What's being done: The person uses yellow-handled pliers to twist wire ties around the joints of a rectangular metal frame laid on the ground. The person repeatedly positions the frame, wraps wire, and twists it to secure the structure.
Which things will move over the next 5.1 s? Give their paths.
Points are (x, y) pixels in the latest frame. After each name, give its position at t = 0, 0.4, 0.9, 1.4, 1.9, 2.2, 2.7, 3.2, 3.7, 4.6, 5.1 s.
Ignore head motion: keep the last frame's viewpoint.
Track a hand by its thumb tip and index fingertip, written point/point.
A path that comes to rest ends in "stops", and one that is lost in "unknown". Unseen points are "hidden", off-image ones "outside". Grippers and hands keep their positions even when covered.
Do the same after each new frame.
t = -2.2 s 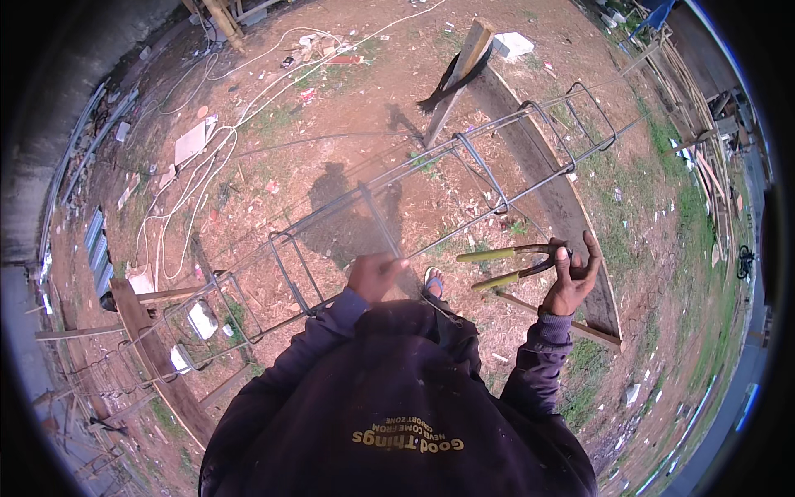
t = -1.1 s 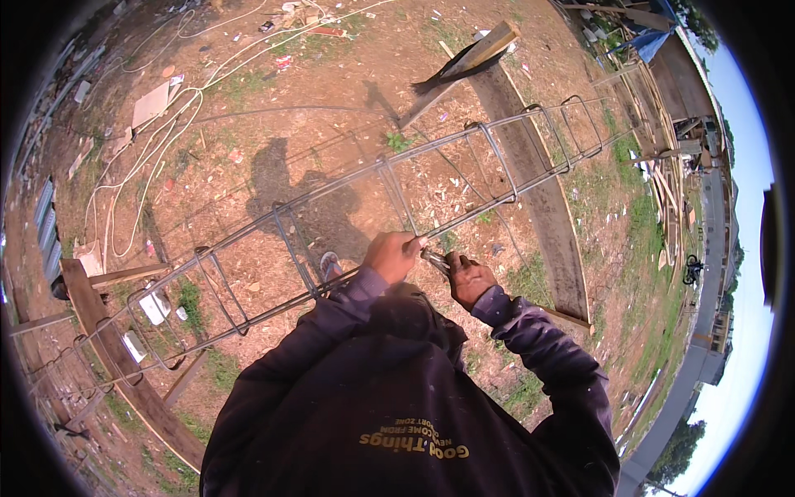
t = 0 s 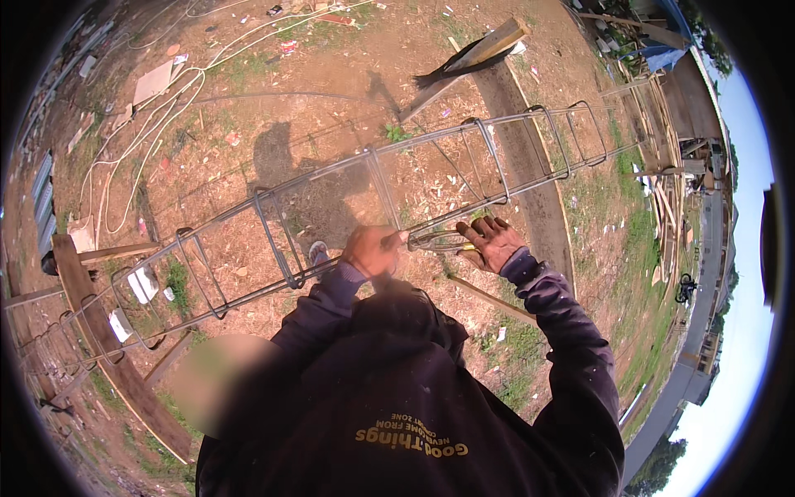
yellow-handled pliers: (450, 241) (439, 271) (462, 259) (448, 217) (444, 188) (456, 228) (457, 251) (487, 255) (430, 225) (508, 232) (577, 139)
thin wire tie: hidden hidden hidden hidden hidden hidden hidden hidden hidden (480, 265) (471, 246)
left hand: (406, 237)/(391, 245) (405, 240)/(393, 249) (414, 255)/(395, 215) (447, 225)/(433, 208) (440, 197)/(407, 175) (448, 209)/(421, 181) (447, 228)/(422, 202) (457, 229)/(424, 197) (431, 208)/(411, 177) (456, 242)/(466, 255) (481, 230)/(478, 249)
right hand: (463, 256)/(462, 227) (451, 300)/(462, 282) (486, 274)/(489, 257) (460, 231)/(453, 206) (400, 168)/(408, 169) (428, 245)/(438, 227) (422, 299)/(434, 263) (445, 261)/(465, 237) (405, 258)/(413, 198) (495, 217)/(489, 217) (578, 145)/(559, 103)

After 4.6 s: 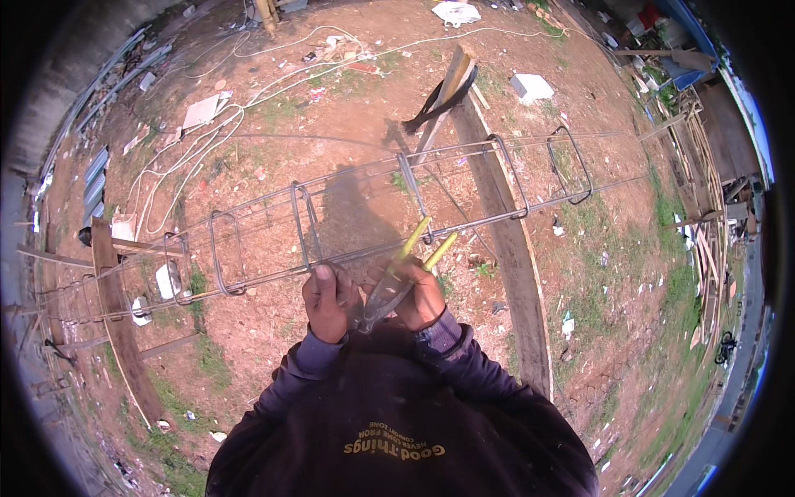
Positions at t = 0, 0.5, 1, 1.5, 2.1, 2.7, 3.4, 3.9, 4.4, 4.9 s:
yellow-handled pliers: (404, 270) (487, 157) (438, 211) (419, 194) stops
thin wire tie: (348, 296) (346, 277) (305, 231) (332, 207) (452, 169) (473, 149) (476, 155) (486, 159) (482, 160) (485, 145)
left hand: (312, 266)/(338, 284) (349, 260)/(359, 282) (295, 220)/(311, 246) (285, 182)/(314, 186) (461, 156)/(440, 160) (480, 142)/(474, 142) (485, 150)/(475, 149) (476, 150)/(468, 147) (479, 147)/(471, 146) (491, 156)/(485, 146)
right hand: (403, 254)/(402, 255) (477, 159)/(467, 118) (455, 211)/(453, 202) (355, 212)/(353, 199) (517, 196)/(518, 195) (499, 165)/(503, 162) (484, 155)/(484, 156) (507, 181)/(499, 156) (491, 172)/(485, 161) (502, 145)/(502, 144)

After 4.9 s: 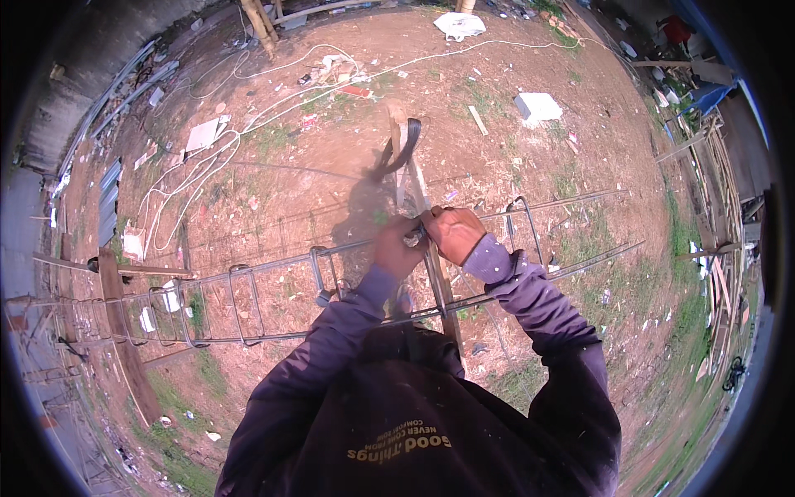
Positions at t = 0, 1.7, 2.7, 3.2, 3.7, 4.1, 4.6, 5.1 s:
yellow-handled pliers: (327, 296) (327, 296) (296, 311) (471, 180) (450, 174) (439, 165) (447, 159) (467, 195)
left hand: (426, 237)/(420, 225) (422, 260)/(409, 237) (293, 326)/(275, 297) (422, 261)/(416, 223) (428, 240)/(418, 223) (429, 238)/(419, 225) (417, 200)/(402, 166) (500, 196)/(479, 196)
right hand: (433, 230)/(435, 227) (452, 224)/(447, 215) (384, 296)/(386, 322) (460, 181)/(465, 156) (452, 182)/(447, 139) (446, 173)/(426, 143) (435, 146)/(431, 166) (418, 205)/(430, 197)

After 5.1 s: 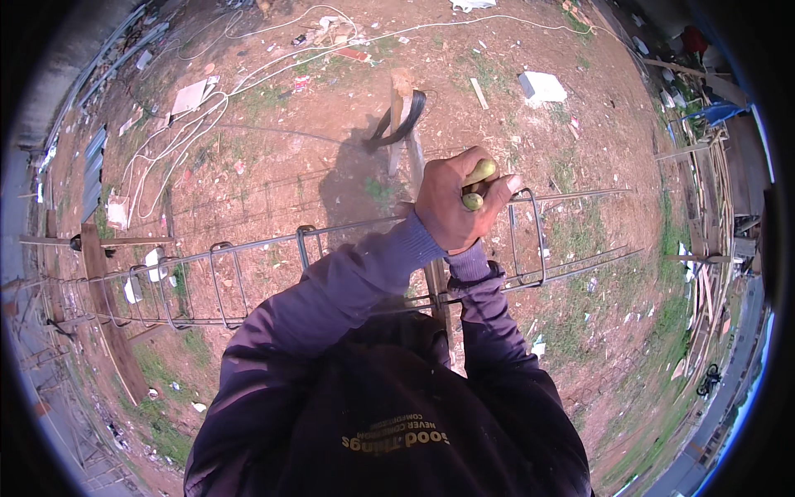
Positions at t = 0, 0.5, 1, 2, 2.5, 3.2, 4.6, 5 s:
yellow-handled pliers: (476, 186) (470, 184) (458, 200) (447, 173) (428, 153) (434, 154) (490, 242) (469, 280)
left hand: (515, 196)/(491, 193) (497, 224)/(477, 205) (513, 205)/(470, 190) (514, 152)/(495, 158) (490, 131)/(474, 124) (504, 156)/(469, 145) (414, 98)/(402, 97) (414, 108)/(414, 103)
right hand: (419, 190)/(432, 181) (412, 195)/(410, 175) (402, 195)/(411, 183) (411, 187)/(413, 176) (400, 175)/(399, 169) (394, 162)/(406, 151) (496, 231)/(473, 229) (465, 278)/(449, 274)

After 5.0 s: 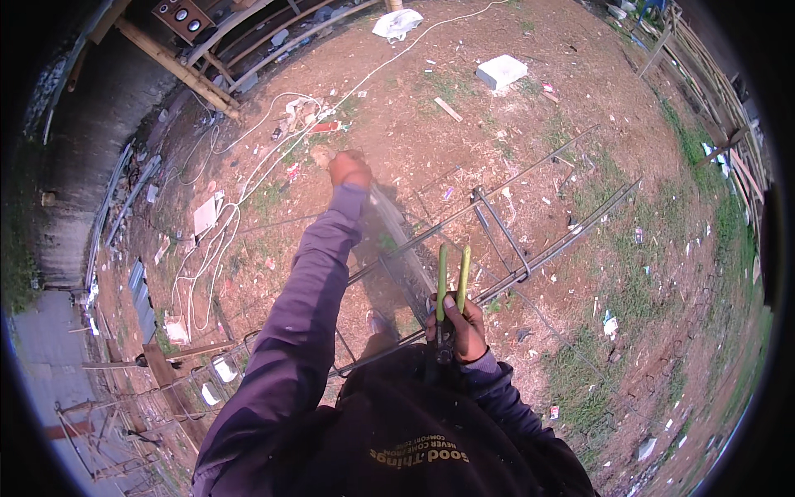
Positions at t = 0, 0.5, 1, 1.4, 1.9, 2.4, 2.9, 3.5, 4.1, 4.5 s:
yellow-handled pliers: (450, 298) (440, 302) (448, 301) (417, 288) (389, 226) (387, 184) (330, 318) (351, 271) stops
thin wire tie: hidden (348, 164) (170, 154) (163, 397) outside (274, 483) (307, 428) (259, 421) (270, 362) (286, 359)
left hand: (362, 164)/(361, 159) (352, 159)/(351, 162) (130, 158)/(151, 153) (151, 398)/(161, 397) outside (271, 477)/(270, 478) (329, 440)/(322, 439) (227, 429)/(231, 407) (220, 352)/(232, 330) (223, 325)/(235, 305)
right hand: (448, 298)/(434, 299) (443, 300)/(432, 306) (442, 305)/(432, 295) (405, 322)/(395, 308) (354, 287)/(348, 271) (347, 237)/(342, 228) (260, 390)/(260, 380) (283, 424)/(292, 426) (313, 375)/(307, 370) (334, 393)/(333, 398)

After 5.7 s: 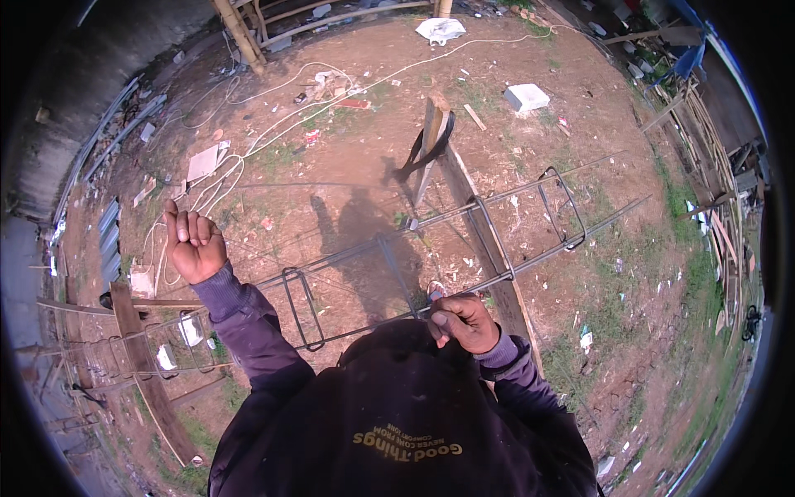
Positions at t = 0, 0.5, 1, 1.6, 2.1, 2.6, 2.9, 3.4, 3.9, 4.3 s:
thin wire tie: (304, 258) (333, 247) (519, 189) (498, 189) (537, 175) (539, 171) (530, 179) (529, 177) (544, 181) (538, 184)
left hand: (163, 215)/(169, 201) (140, 181)/(142, 163) (513, 167)/(524, 165) (509, 188)/(495, 180) (538, 172)/(538, 169) (540, 172)/(540, 168) (538, 174)/(525, 187) (532, 170)/(524, 189) (545, 170)/(530, 186) (542, 169)/(528, 188)
right hand: (440, 313)/(445, 333) (477, 303)/(447, 295) (528, 224)/(518, 206) (549, 205)/(553, 206) (554, 202)/(559, 200) (540, 175)/(542, 170) (528, 183)/(533, 177) (532, 178)/(535, 173) (556, 194)/(553, 185) (547, 197)/(546, 190)

